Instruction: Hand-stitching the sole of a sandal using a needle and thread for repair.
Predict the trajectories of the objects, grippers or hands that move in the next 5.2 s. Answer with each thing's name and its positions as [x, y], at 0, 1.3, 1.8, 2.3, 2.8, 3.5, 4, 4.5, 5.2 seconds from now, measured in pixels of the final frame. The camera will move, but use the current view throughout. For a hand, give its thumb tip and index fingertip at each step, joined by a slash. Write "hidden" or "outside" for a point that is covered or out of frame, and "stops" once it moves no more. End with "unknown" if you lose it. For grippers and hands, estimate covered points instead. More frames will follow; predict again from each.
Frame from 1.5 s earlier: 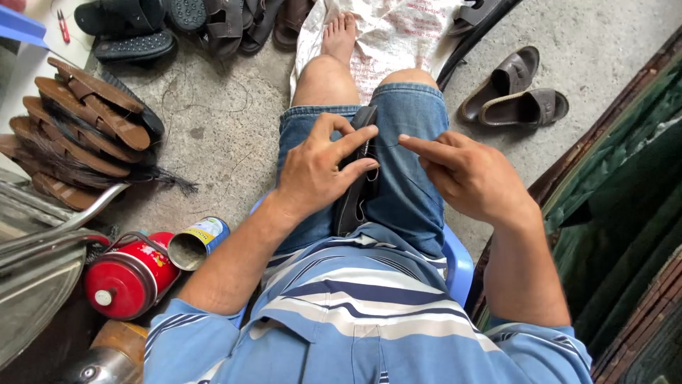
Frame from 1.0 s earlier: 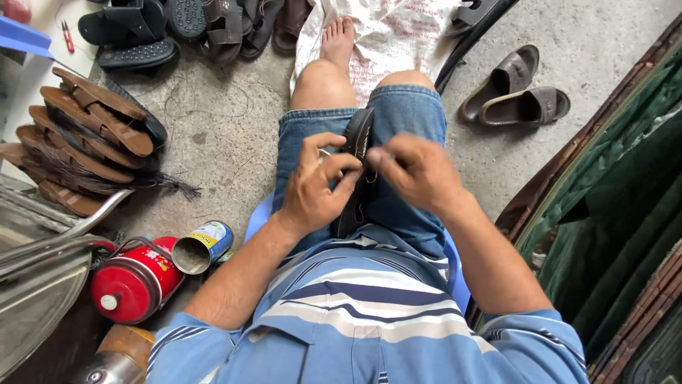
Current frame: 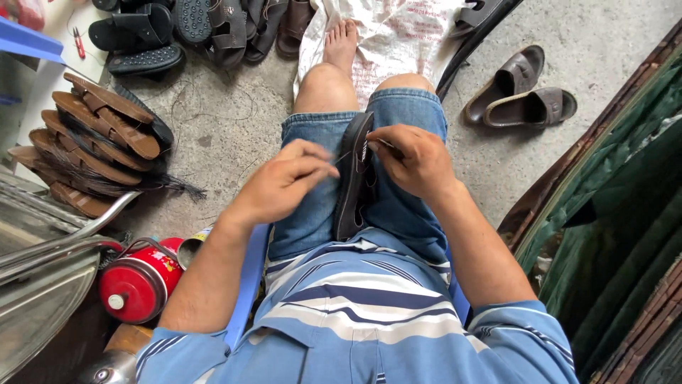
stitching awl needle: [378, 143] [375, 151] [367, 147] [358, 143] [361, 147] hidden hidden [387, 149] [377, 145]
thin stitching thread: [345, 156] hidden hidden [333, 156] [346, 145] [370, 153] [364, 160] [367, 155] hidden
left hand: [324, 173]/[335, 172] [354, 167]/[348, 143] [354, 166]/[355, 147] [313, 175]/[318, 169] [345, 156]/[350, 133] [363, 148]/[367, 140] [348, 165]/[351, 161] [332, 160]/[337, 147] [338, 157]/[346, 134]
right hand: [374, 142]/[368, 137] [390, 158]/[363, 143] [387, 156]/[362, 140] [379, 158]/[363, 147] [374, 156]/[361, 143] [390, 163]/[387, 121] [404, 141]/[404, 147] [394, 152]/[389, 133] [368, 140]/[366, 134]

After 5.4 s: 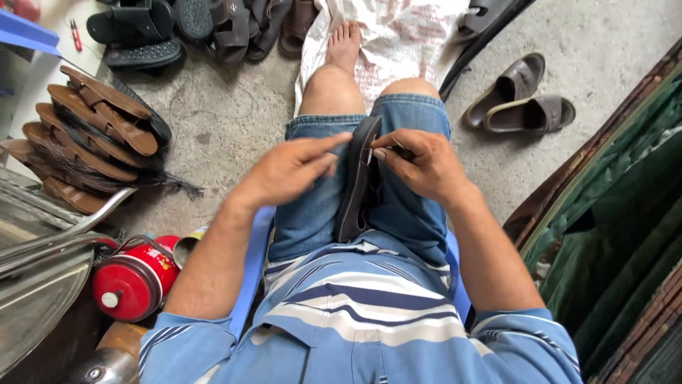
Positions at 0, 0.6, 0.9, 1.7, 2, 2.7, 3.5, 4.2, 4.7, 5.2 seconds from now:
stitching awl needle: [382, 148] [379, 147] [376, 145] [365, 140] [363, 139] [413, 145] [400, 141] [390, 139] [382, 140] [377, 139]
thin stitching thread: hidden hidden hidden [351, 139] [353, 137] [392, 143] [368, 161] hidden hidden hidden
left hand: [327, 153]/[340, 142] [355, 162]/[356, 137] [358, 160]/[360, 142] [327, 155]/[333, 153] [347, 152]/[359, 126] [381, 151]/[383, 139] [353, 166]/[356, 160] [320, 178]/[334, 182] [340, 157]/[356, 134] [303, 131]/[318, 111]
right hand: [376, 150]/[374, 137] [391, 153]/[373, 140] [394, 155]/[368, 138] [383, 155]/[371, 143] [382, 156]/[369, 140] [426, 153]/[405, 131] [553, 113]/[543, 110] [384, 140]/[380, 133] [378, 142]/[374, 137] [397, 154]/[379, 136]

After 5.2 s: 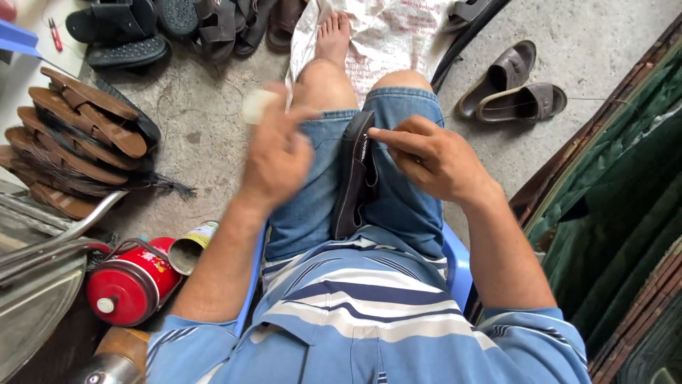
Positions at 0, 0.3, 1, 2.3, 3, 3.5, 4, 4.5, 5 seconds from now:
black sandal: [354, 176] [355, 178] [354, 176] [358, 183] [356, 179] [359, 176] [355, 182] [355, 182] [358, 127]
stitching awl needle: [373, 138] [370, 138] [362, 136] [408, 154] [402, 145] [398, 139] [389, 139] hidden hidden
thin stitching thread: hidden hidden [347, 144] [383, 148] [364, 163] [367, 157] hidden hidden hidden
left hand: [298, 132]/[313, 111] [353, 155]/[351, 132] [335, 155]/[338, 147] [377, 142]/[382, 134] [350, 159]/[354, 155] [324, 151]/[330, 141] [308, 158]/[319, 124] [350, 165]/[343, 107] [339, 154]/[335, 122]
right hand: [394, 154]/[375, 135] [393, 151]/[370, 134] [380, 147]/[369, 137] [419, 164]/[409, 120] [392, 144]/[389, 146] [399, 144]/[395, 123] [382, 135]/[376, 128] [365, 150]/[363, 142] [348, 173]/[345, 164]

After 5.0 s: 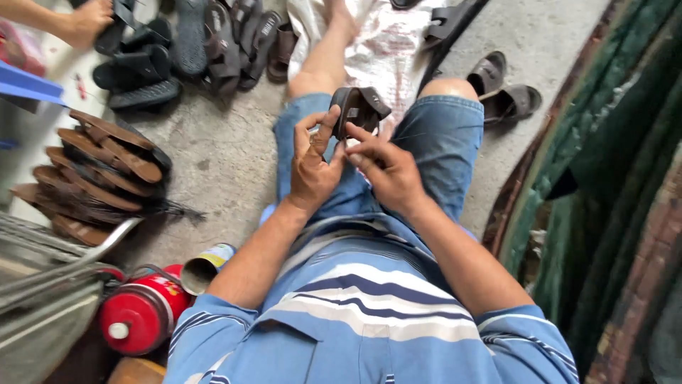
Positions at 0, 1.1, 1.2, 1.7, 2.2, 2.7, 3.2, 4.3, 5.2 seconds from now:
black sandal: [357, 115] [358, 145] [358, 142] [356, 142] [353, 140] [351, 135] [348, 140] [357, 135] [355, 143]
stitching awl needle: hidden hidden hidden hidden hidden [359, 138] [346, 139] [385, 135] [379, 137]
thin stitching thread: hidden hidden hidden hidden hidden hidden [337, 140] [366, 142] [362, 149]
left hand: [343, 145]/[337, 112] [346, 155]/[343, 117] [357, 155]/[356, 117] [352, 149]/[351, 116] [350, 148]/[348, 115] [351, 151]/[335, 109] [325, 154]/[328, 147] [359, 142]/[362, 135] [332, 155]/[333, 146]
right hand: [352, 155]/[349, 146] [392, 149]/[377, 133] [383, 146]/[368, 136] [376, 142]/[356, 135] [375, 139]/[353, 135] [363, 140]/[356, 135] [362, 142]/[351, 137] [375, 141]/[368, 134] [388, 140]/[377, 120]

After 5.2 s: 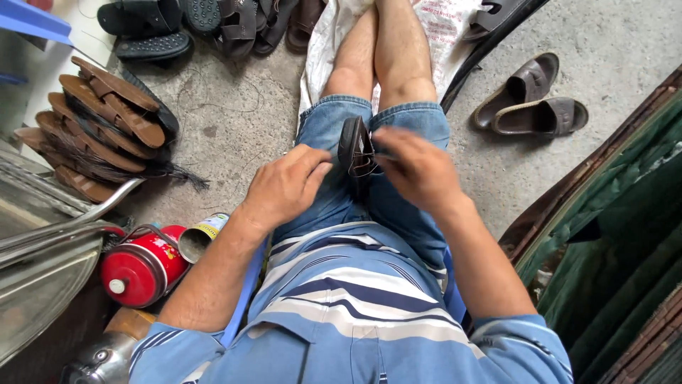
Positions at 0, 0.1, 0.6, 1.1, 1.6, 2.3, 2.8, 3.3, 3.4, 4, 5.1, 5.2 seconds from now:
stitching awl needle: [384, 153] [371, 150] [366, 152] hidden hidden [357, 150] [351, 151] [367, 152] [371, 152] [392, 153] [387, 150] [386, 150]
thin stitching thread: [362, 164] hidden hidden hidden hidden hidden [342, 155] [357, 155] [361, 155] [379, 155] [365, 162] [365, 164]
left hand: [327, 168]/[330, 157] [325, 172]/[330, 170] [326, 166]/[335, 146] [295, 131]/[295, 112] [347, 163]/[350, 125] [353, 162]/[346, 121] [331, 167]/[332, 162] [329, 164]/[357, 146] [345, 162]/[356, 142] [367, 157]/[371, 143] [357, 146]/[358, 140] [356, 152]/[358, 147]
right hand: [393, 156]/[384, 135] [372, 151]/[363, 142] [363, 145]/[359, 141] [380, 161]/[363, 148] [378, 159]/[357, 146] [368, 158]/[356, 151] [366, 158]/[356, 151] [380, 170]/[357, 151] [419, 163]/[387, 136] [400, 159]/[391, 123] [383, 150]/[381, 143] [377, 149]/[374, 156]

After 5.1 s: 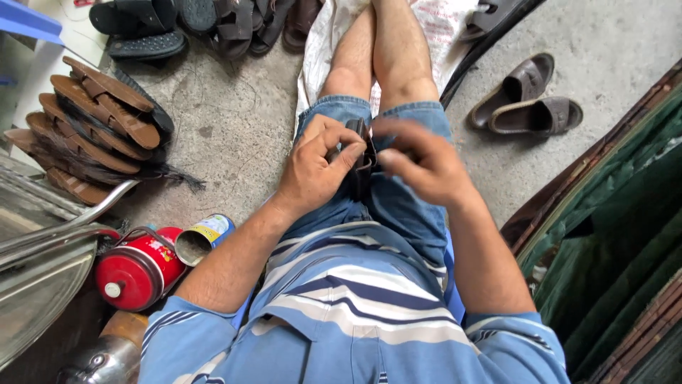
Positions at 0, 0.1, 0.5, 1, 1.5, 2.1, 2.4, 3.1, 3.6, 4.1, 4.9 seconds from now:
black sandal: [360, 157] [358, 158] [358, 157] [358, 158] [355, 157] [355, 153] [351, 158] [348, 155] [346, 153] [347, 153] [341, 151]
stitching awl needle: [389, 150] [388, 150] [384, 154] [379, 157] [376, 150] hidden hidden [354, 169] hidden hidden hidden
left hand: [359, 147]/[360, 141] [358, 152]/[360, 147] [351, 174]/[352, 169] [330, 166]/[335, 152] [331, 189]/[333, 136] [357, 173]/[350, 116] [342, 185]/[336, 134] [337, 180]/[338, 134] [337, 173]/[337, 132] [339, 173]/[340, 135] [297, 191]/[305, 183]
right hand: [385, 150]/[383, 143] [379, 150]/[376, 157] [435, 141]/[425, 136] [375, 157]/[372, 145] [367, 144]/[363, 142] [361, 151]/[359, 143] [354, 175]/[351, 169] [368, 173]/[350, 165] [366, 168]/[343, 159] [368, 172]/[343, 162] [353, 164]/[340, 160]

